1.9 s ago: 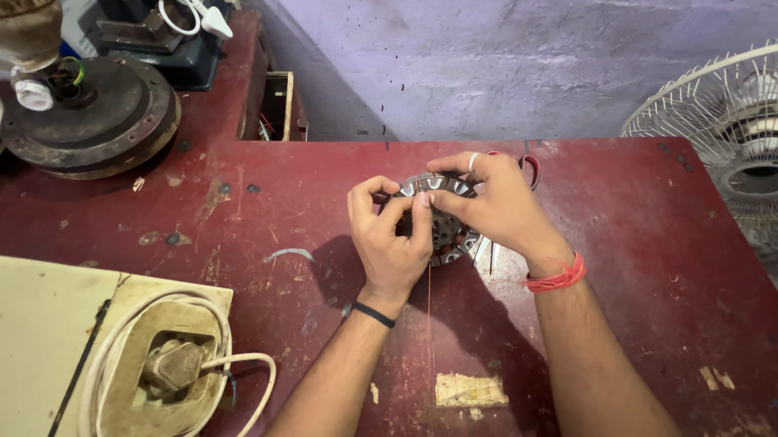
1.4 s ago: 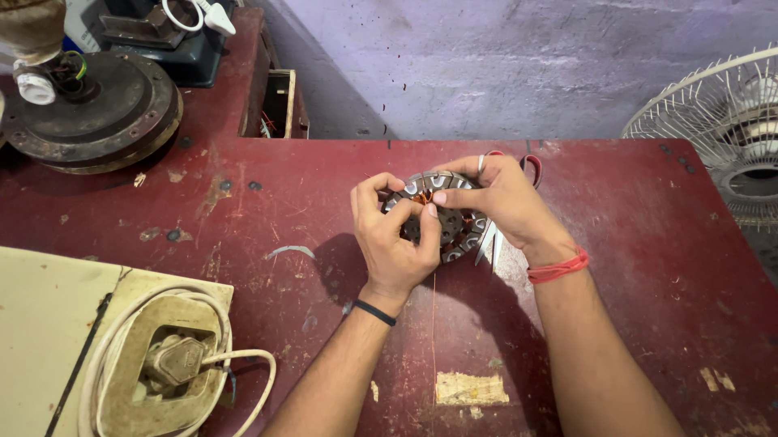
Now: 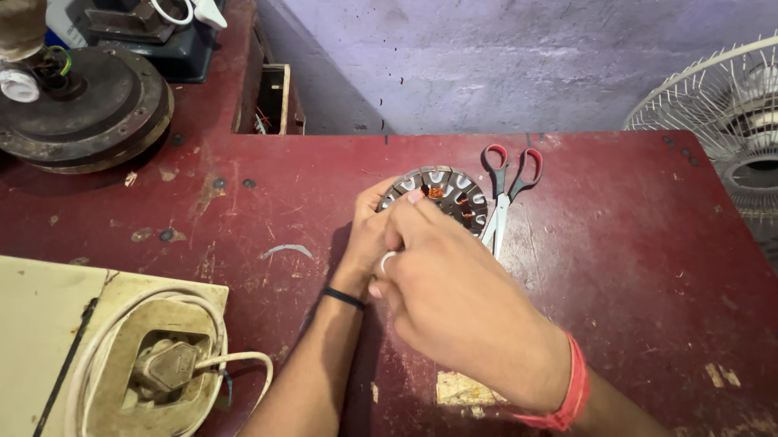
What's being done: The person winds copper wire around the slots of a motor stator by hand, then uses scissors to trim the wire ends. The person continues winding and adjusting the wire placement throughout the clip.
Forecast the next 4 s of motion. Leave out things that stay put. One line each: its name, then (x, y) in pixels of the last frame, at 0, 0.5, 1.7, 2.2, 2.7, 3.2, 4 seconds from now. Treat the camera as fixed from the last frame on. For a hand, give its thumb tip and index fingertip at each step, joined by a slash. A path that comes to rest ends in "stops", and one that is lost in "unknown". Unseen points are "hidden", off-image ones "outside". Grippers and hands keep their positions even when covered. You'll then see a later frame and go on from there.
red and black scissors: (503, 200) (503, 200) (503, 200) (503, 200) (503, 197) (537, 98) (498, 112)
thin copper wire strand: (427, 313) (432, 313) (402, 252) (412, 276) (364, 304) stops
left hand: (414, 191)/(425, 187) (403, 198)/(429, 185) (421, 192)/(431, 183) (418, 193)/(431, 187) (429, 195)/(430, 179) (420, 195)/(417, 162) (424, 195)/(425, 170)
right hand: (384, 286)/(397, 290) (412, 262)/(416, 259) (355, 354)/(356, 329) (387, 350)/(389, 323) (497, 212)/(516, 227) (517, 133)/(518, 130) (449, 157)/(468, 150)

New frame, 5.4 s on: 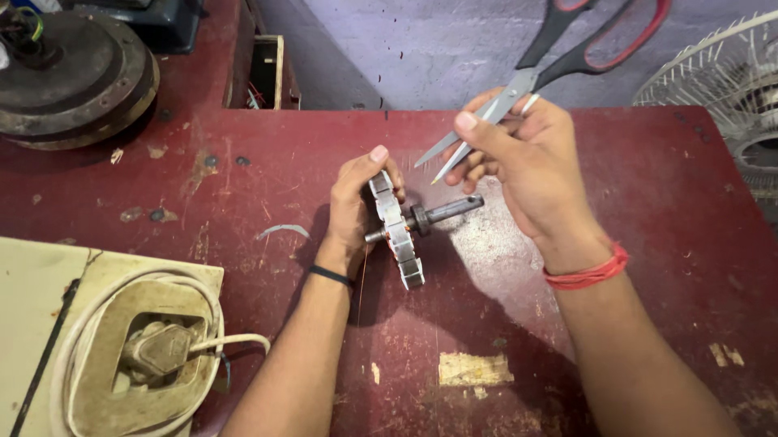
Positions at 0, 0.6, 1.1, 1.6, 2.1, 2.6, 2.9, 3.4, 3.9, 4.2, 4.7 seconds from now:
round motor stator with copper coils: (397, 228) (384, 239) (387, 236) stops
red and black scissors: (529, 78) (474, 107) (471, 114) stops
right hand: (468, 120)/(467, 121) (419, 155)/(430, 141) (416, 161)/(429, 150) (423, 157)/(432, 146) (418, 165)/(430, 155) (422, 155)/(434, 145) (419, 157)/(431, 148) (418, 163)/(430, 152) (419, 160)/(432, 150) (420, 163)/(433, 151) (418, 156)/(432, 146)

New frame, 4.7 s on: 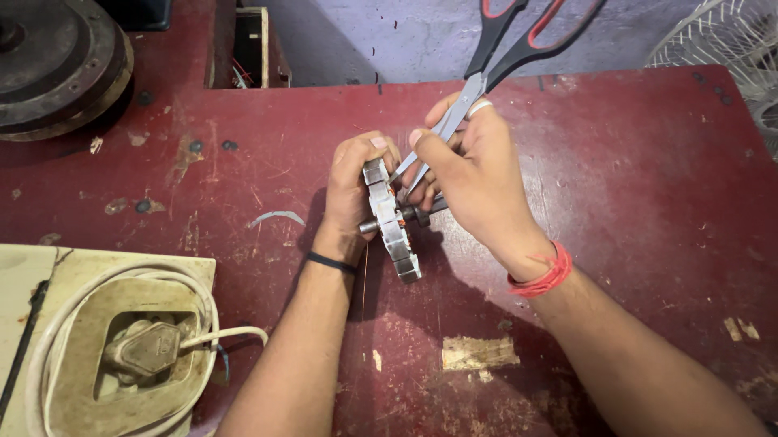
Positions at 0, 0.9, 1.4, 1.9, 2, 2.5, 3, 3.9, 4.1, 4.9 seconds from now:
round motor stator with copper coils: (390, 220) (393, 220) (390, 221) (388, 221) (387, 222) (390, 222) (421, 187) (433, 177) stops
red and black scissors: (477, 84) (476, 86) (477, 88) (490, 82) (484, 87) (474, 89) (614, 28) (539, 55) (534, 58) (532, 63)
left hand: (375, 142)/(386, 170) (377, 142)/(390, 169) (377, 142)/(389, 169) (374, 143)/(387, 172) (374, 144)/(386, 173) (378, 141)/(388, 171) (368, 114)/(372, 164) (416, 142)/(420, 124) (429, 149)/(426, 126) (433, 150)/(430, 122)
right hand: (416, 134)/(431, 122) (421, 141)/(434, 126) (419, 140)/(435, 127) (426, 134)/(441, 121) (424, 135)/(437, 124) (419, 138)/(434, 125) (523, 57)/(540, 48) (469, 92)/(473, 96) (465, 93)/(469, 97) (468, 91)/(470, 114)

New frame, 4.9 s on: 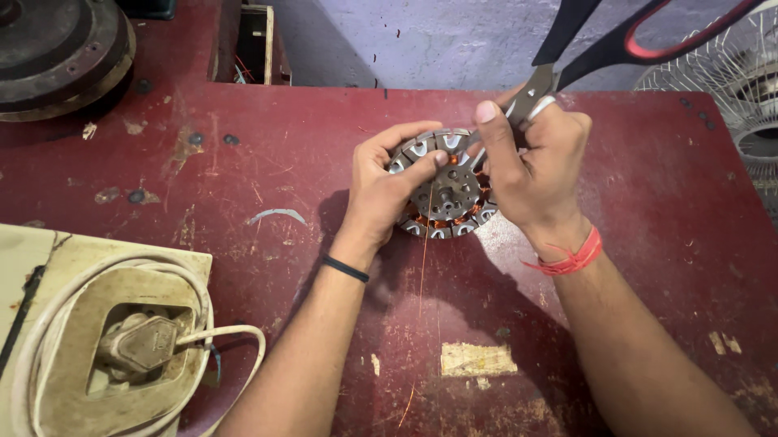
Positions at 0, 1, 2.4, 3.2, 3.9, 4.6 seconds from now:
red and black scissors: (545, 79) (571, 113) (641, 42) (480, 114) (480, 114) (502, 91)
left hand: (443, 157)/(441, 130) (445, 154)/(444, 134) (442, 159)/(436, 132) (432, 159)/(437, 147) (433, 158)/(440, 150) (424, 146)/(423, 135)
right hand: (485, 101)/(484, 123) (476, 154)/(472, 143) (560, 68)/(540, 84) (466, 119)/(459, 131) (460, 123)/(446, 126) (474, 108)/(465, 114)

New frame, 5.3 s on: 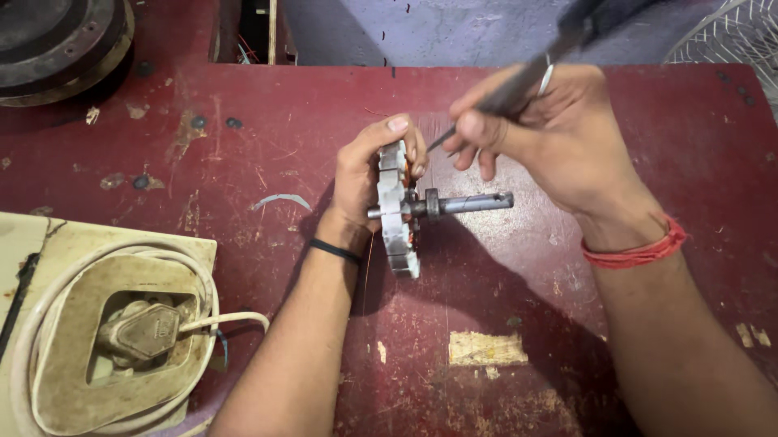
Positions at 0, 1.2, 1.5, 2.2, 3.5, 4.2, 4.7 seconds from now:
round motor stator with copper coils: (399, 209) (393, 208) (393, 209) (396, 211) (431, 167) (447, 158) (446, 151)
red and black scissors: (553, 55) (563, 117) (534, 107) (532, 107) (581, 55) (522, 158) hidden
thin copper wire strand: (367, 273) (367, 273) (367, 273) (367, 273) (367, 273) (367, 273) (426, 263)
left hand: (395, 120)/(407, 155) (385, 119)/(400, 154) (389, 122)/(400, 154) (393, 125)/(399, 158) (380, 87)/(372, 145) (414, 119)/(414, 116) (413, 126)/(428, 94)
right hand: (465, 120)/(456, 114) (440, 154)/(450, 140) (429, 151)/(441, 140) (434, 154)/(440, 167) (540, 86)/(555, 55) (519, 167)/(531, 129) (455, 199)/(439, 183)

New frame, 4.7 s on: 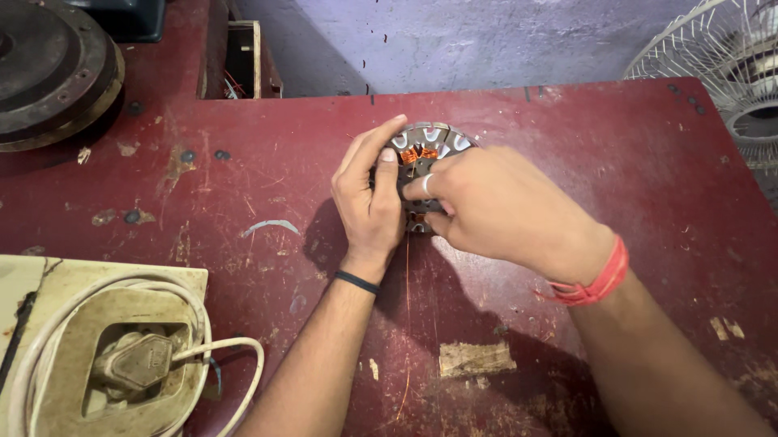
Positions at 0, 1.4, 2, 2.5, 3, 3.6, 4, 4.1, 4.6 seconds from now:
round motor stator with copper coils: (421, 172) (443, 174) (443, 181) (440, 181) (443, 184) (438, 182) (443, 185) (441, 184) (445, 174)
thin copper wire strand: (407, 279) (454, 273) (431, 273) (425, 272) (430, 272) (418, 272) (426, 272) (427, 273) (432, 283)
left hand: (387, 151)/(400, 121) (462, 185)/(432, 186) (440, 145)/(434, 151) (425, 137)/(419, 154) (433, 152)/(423, 159) (413, 133)/(404, 144) (428, 149)/(399, 159) (432, 172)/(401, 181) (440, 160)/(460, 185)
right hand: (431, 217)/(415, 203) (470, 130)/(465, 126) (459, 133)/(460, 123) (451, 153)/(444, 129) (445, 154)/(432, 125) (443, 159)/(441, 128) (442, 159)/(436, 126) (440, 159)/(435, 128) (445, 150)/(435, 123)

